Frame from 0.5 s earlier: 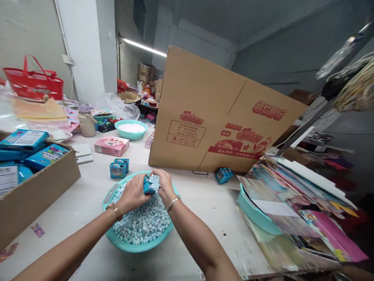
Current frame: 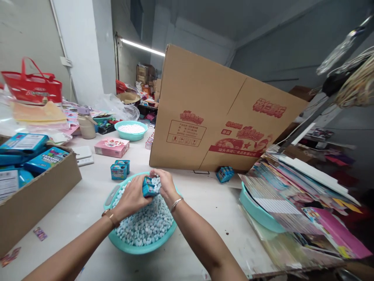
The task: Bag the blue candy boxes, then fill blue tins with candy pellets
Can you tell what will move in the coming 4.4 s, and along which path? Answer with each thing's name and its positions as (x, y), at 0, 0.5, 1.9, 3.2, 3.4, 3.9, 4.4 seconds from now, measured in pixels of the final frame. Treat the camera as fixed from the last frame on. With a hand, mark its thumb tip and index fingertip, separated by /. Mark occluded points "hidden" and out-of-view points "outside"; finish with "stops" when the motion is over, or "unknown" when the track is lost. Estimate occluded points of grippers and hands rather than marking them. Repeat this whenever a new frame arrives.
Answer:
left hand: (148, 193)/(149, 177) (146, 191)/(145, 176) (151, 190)/(147, 175) (150, 191)/(148, 176) (151, 189)/(149, 174) (153, 189)/(148, 173) (154, 203)/(148, 181)
right hand: (153, 170)/(152, 171) (153, 167)/(150, 168) (151, 167)/(152, 168) (154, 164)/(147, 171) (159, 161)/(151, 169) (165, 161)/(157, 168) (166, 167)/(155, 169)

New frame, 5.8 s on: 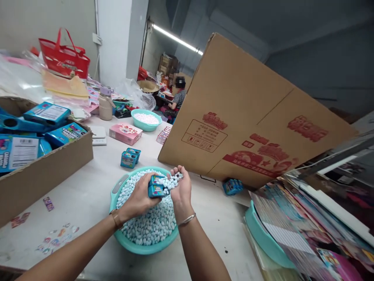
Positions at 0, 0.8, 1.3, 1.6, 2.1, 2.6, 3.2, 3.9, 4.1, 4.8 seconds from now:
pair of blue candy tins: (157, 187) (156, 183) (133, 176) (107, 167) (121, 167) stops
blue candy tin: hidden hidden hidden hidden hidden hidden outside (157, 208) (140, 224) (136, 204)
blue candy tin: hidden hidden hidden hidden hidden hidden (44, 133) (172, 207) (162, 209) (141, 193)
left hand: (159, 195)/(159, 174) (162, 193)/(157, 173) (136, 181)/(131, 160) (112, 168)/(107, 153) (121, 173)/(113, 153) outside outside (146, 230)/(152, 208) (137, 226)/(126, 187) (126, 204)/(146, 187)
right hand: (181, 167)/(180, 168) (180, 166)/(164, 166) (175, 167)/(165, 163) (168, 177)/(164, 180) (119, 171)/(121, 165) (20, 134)/outside (53, 147)/(56, 127) (156, 230)/(173, 200) (152, 224)/(162, 196) (145, 226)/(153, 191)

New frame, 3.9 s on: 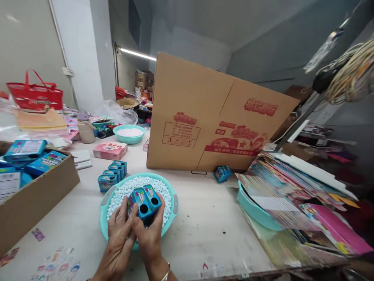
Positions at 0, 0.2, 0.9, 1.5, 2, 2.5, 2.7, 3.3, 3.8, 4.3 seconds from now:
blue candy tin: (139, 205) (124, 222) (125, 210) (135, 203) (142, 196) (143, 195) (144, 195) (145, 197) (139, 202) (137, 200)
blue candy tin: (152, 200) (142, 203) (129, 200) (137, 196) (143, 189) (145, 188) (147, 188) (148, 190) (143, 194) (138, 193)
left hand: (133, 227)/(134, 205) (122, 224)/(109, 195) (114, 212)/(133, 193) (139, 205)/(134, 187) (142, 202)/(141, 183) (143, 200)/(142, 182) (145, 198)/(142, 181) (144, 203)/(143, 184) (139, 207)/(138, 187) (133, 205)/(134, 189)
right hand: (136, 219)/(155, 195) (131, 216)/(143, 193) (138, 229)/(142, 195) (148, 178)/(149, 178) (147, 177)/(147, 177) (146, 176)/(146, 178) (147, 173)/(146, 178) (148, 177)/(146, 181) (150, 173)/(145, 177) (135, 186)/(134, 189)

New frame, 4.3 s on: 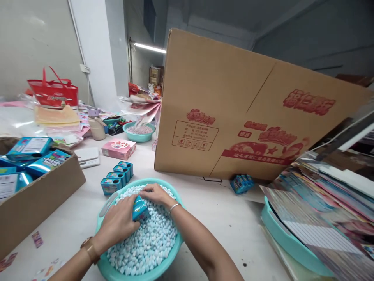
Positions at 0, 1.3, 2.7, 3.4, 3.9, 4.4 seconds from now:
blue candy tin: (140, 212) (149, 212) (138, 221) (120, 240) (130, 219) (142, 222)
blue candy tin: (141, 203) (151, 201) (142, 206) (131, 221) (135, 204) (149, 208)
left hand: (134, 219)/(137, 197) (148, 213)/(150, 190) (144, 224)/(137, 199) (127, 242)/(129, 210) (143, 222)/(134, 199) (152, 223)/(153, 204)
right hand: (138, 195)/(138, 197) (151, 187)/(149, 190) (172, 188)/(161, 184) (175, 218)/(166, 198) (149, 224)/(160, 194) (141, 239)/(154, 188)

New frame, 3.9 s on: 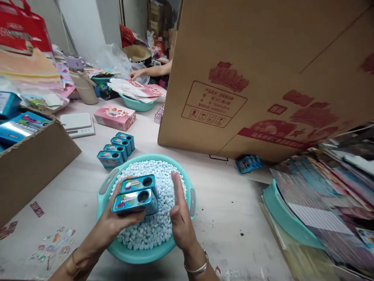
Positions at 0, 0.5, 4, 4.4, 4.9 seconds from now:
blue candy tin: (134, 202) (147, 201) hidden hidden (232, 167)
blue candy tin: (138, 185) (155, 188) hidden hidden (238, 163)
blue candy tin: hidden hidden hidden outside (109, 232)
left hand: (150, 208)/(137, 178) (161, 209)/(159, 185) unknown
right hand: (159, 216)/(168, 176) (149, 229)/(161, 168) outside/(4, 142) outside (139, 201)/(88, 228)

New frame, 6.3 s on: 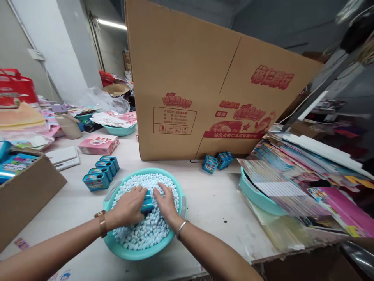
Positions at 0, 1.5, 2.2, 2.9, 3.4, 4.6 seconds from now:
blue candy tin: (146, 207) (145, 193) (145, 198) (133, 205) (144, 201) (142, 188)
blue candy tin: (147, 198) (146, 185) (146, 191) (133, 197) (146, 193) (143, 181)
left hand: (140, 212)/(146, 198) (146, 199)/(141, 180) (144, 203)/(143, 183) (131, 210)/(130, 194) (141, 204)/(140, 188) (143, 197)/(139, 178)
right hand: (155, 187)/(158, 183) (148, 172)/(147, 176) (146, 176)/(145, 180) (134, 176)/(133, 178) (143, 181)/(144, 181) (143, 173)/(142, 176)

